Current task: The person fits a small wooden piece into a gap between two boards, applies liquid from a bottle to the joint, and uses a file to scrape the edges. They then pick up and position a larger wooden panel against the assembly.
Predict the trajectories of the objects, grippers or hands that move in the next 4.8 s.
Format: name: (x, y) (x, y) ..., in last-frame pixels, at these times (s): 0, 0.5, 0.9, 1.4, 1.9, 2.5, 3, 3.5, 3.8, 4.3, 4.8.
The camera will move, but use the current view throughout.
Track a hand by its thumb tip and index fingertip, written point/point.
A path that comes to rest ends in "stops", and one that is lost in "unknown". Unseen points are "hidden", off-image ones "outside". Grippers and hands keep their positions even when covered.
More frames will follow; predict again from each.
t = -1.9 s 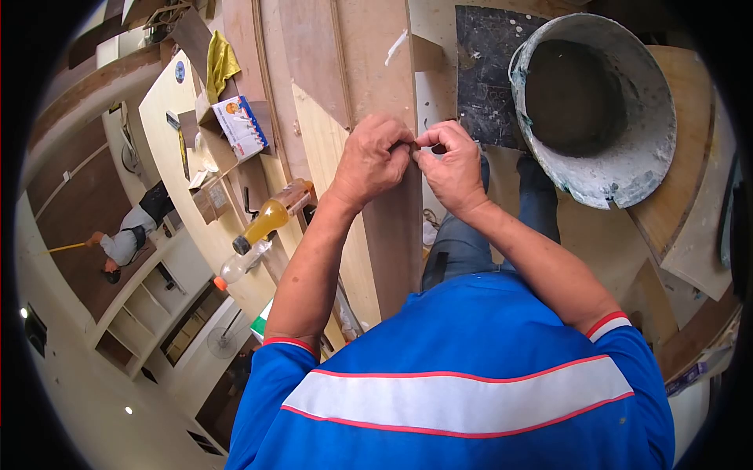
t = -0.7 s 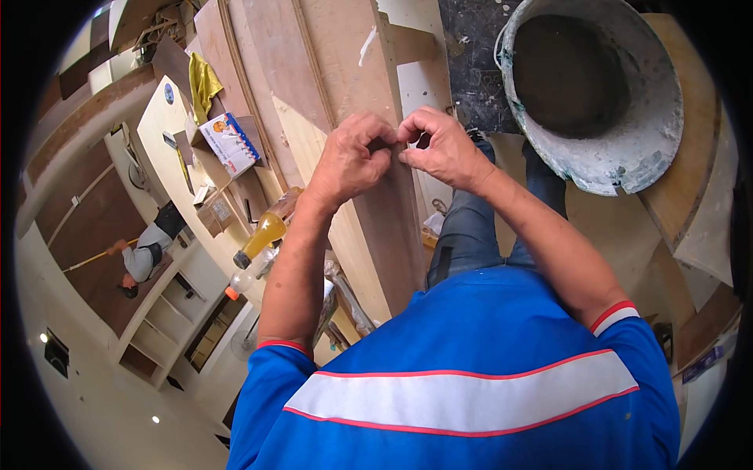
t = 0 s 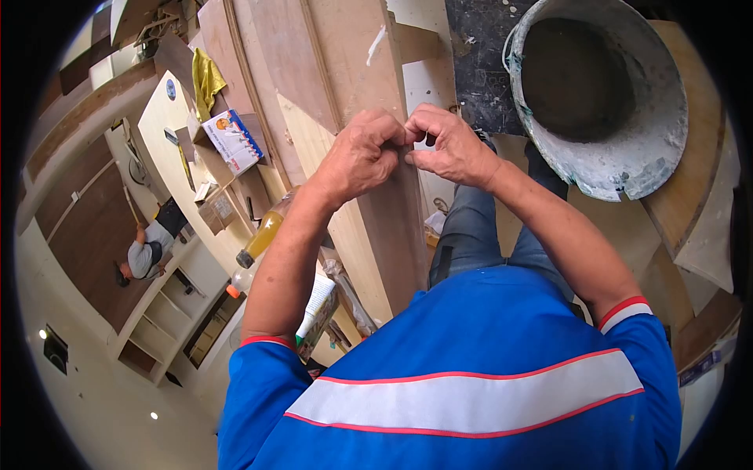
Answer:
left hand: (388, 151)/(397, 141) (372, 161)/(359, 138) (373, 184)/(345, 165) (374, 185)/(342, 166) (425, 186)/(398, 146) (416, 212)/(391, 176) (419, 231)/(371, 199) (417, 231)/(370, 199) (411, 234)/(361, 204) (358, 300)/(336, 295) (364, 323)/(358, 316)
right hand: (413, 158)/(413, 144) (407, 163)/(410, 141) (396, 150)/(413, 145) (430, 160)/(409, 145) (462, 191)/(449, 154) (444, 160)/(424, 128) (423, 153)/(394, 124) (417, 160)/(379, 133) (414, 163)/(429, 115) (380, 204)/(381, 164) (406, 214)/(415, 149)

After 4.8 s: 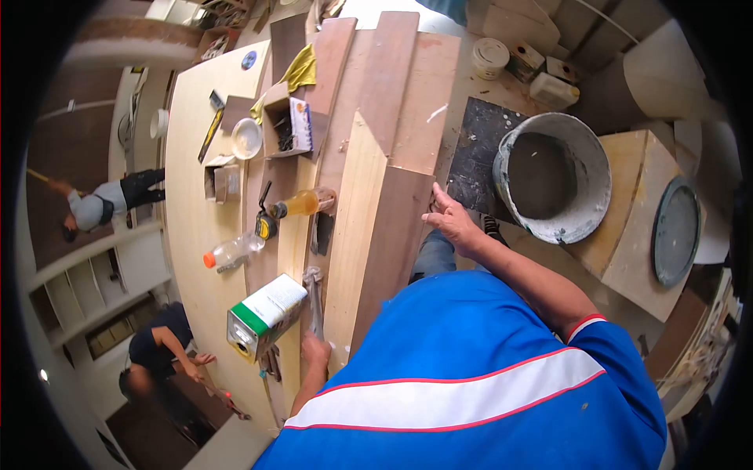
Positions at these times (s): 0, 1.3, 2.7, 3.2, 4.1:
metal file with black and yellow handle: (316, 323) (379, 183) (383, 201) (384, 179) (391, 214)
left hand: (321, 342)/(314, 335) (409, 179)/(429, 163) (439, 188)/(424, 187) (448, 167)/(430, 174) (428, 205)/(425, 200)
right hand: (424, 218)/(435, 185) (443, 182)/(461, 166) (439, 194)/(440, 193) (442, 178)/(438, 175) (432, 212)/(446, 200)

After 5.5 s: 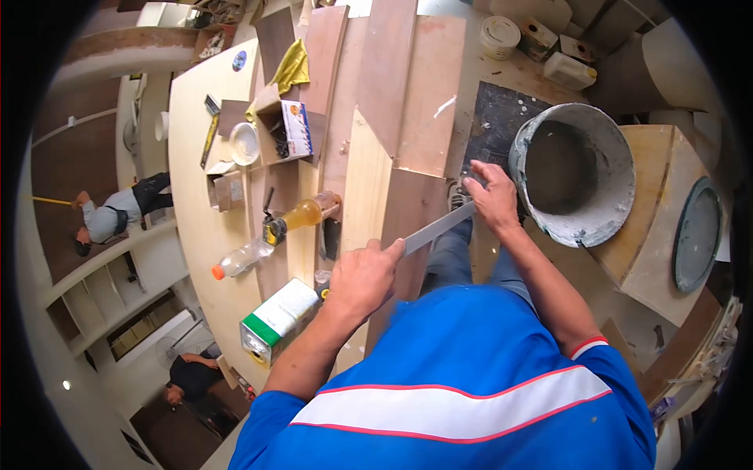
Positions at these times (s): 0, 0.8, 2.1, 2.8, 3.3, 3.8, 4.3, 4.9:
metal file with black and yellow handle: (397, 249) (373, 170) (403, 244) (403, 285) (394, 285) (363, 274) (348, 271) (348, 271)
long dark brown wooden panel: (400, 270) (400, 270) (400, 270) (400, 270) (400, 270) (400, 270) (382, 363) (380, 375)
left hand: (388, 264)/(399, 246) (452, 180)/(437, 187) (420, 256)/(422, 240) (384, 311)/(382, 293) (369, 330)/(359, 314) (353, 317)/(334, 312) (397, 374)/(406, 371) (382, 388)/(391, 379)
right hand: (467, 181)/(473, 164) (450, 192)/(453, 170) (459, 194)/(464, 173) (442, 184)/(444, 180) (444, 183)/(447, 173) (436, 183)/(441, 174) (432, 169)/(441, 165) (438, 174)/(448, 177)

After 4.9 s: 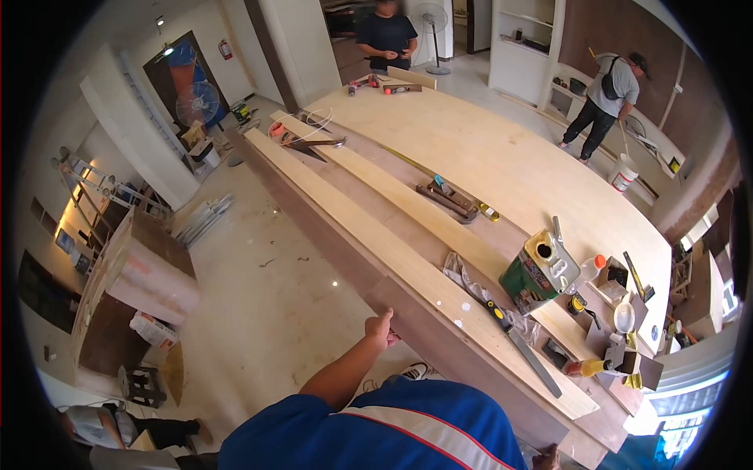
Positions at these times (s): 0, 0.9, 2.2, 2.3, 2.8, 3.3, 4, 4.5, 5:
long dark brown wooden panel: (398, 304) (470, 342) (435, 331) (434, 332) (438, 334) (451, 336) (444, 346) (436, 342) (432, 340)
left hand: (393, 309)/(395, 320) (392, 263)/(384, 275) (367, 283)/(362, 278) (369, 283)/(365, 278) (381, 277)/(375, 278) (393, 295)/(390, 305) (390, 292)/(386, 307) (395, 305)/(392, 318) (389, 302)/(384, 317)
right hand: (557, 445)/(549, 448) (599, 436)/(598, 423) (567, 446)/(561, 439) (568, 446)/(561, 438) (568, 443)/(561, 434) (550, 438)/(554, 427) (546, 433)/(539, 424) (537, 432)/(528, 428) (524, 419)/(508, 422)

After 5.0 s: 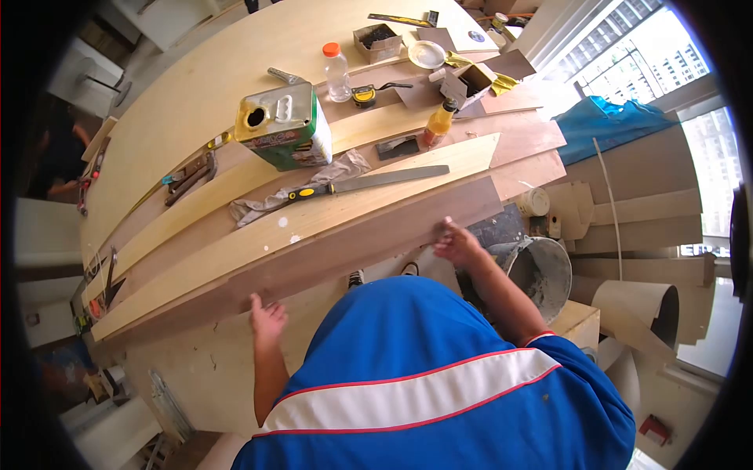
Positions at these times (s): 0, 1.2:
left hand: (250, 294)/(267, 300) (202, 309)/(220, 315)
right hand: (446, 218)/(440, 233) (426, 219)/(414, 241)

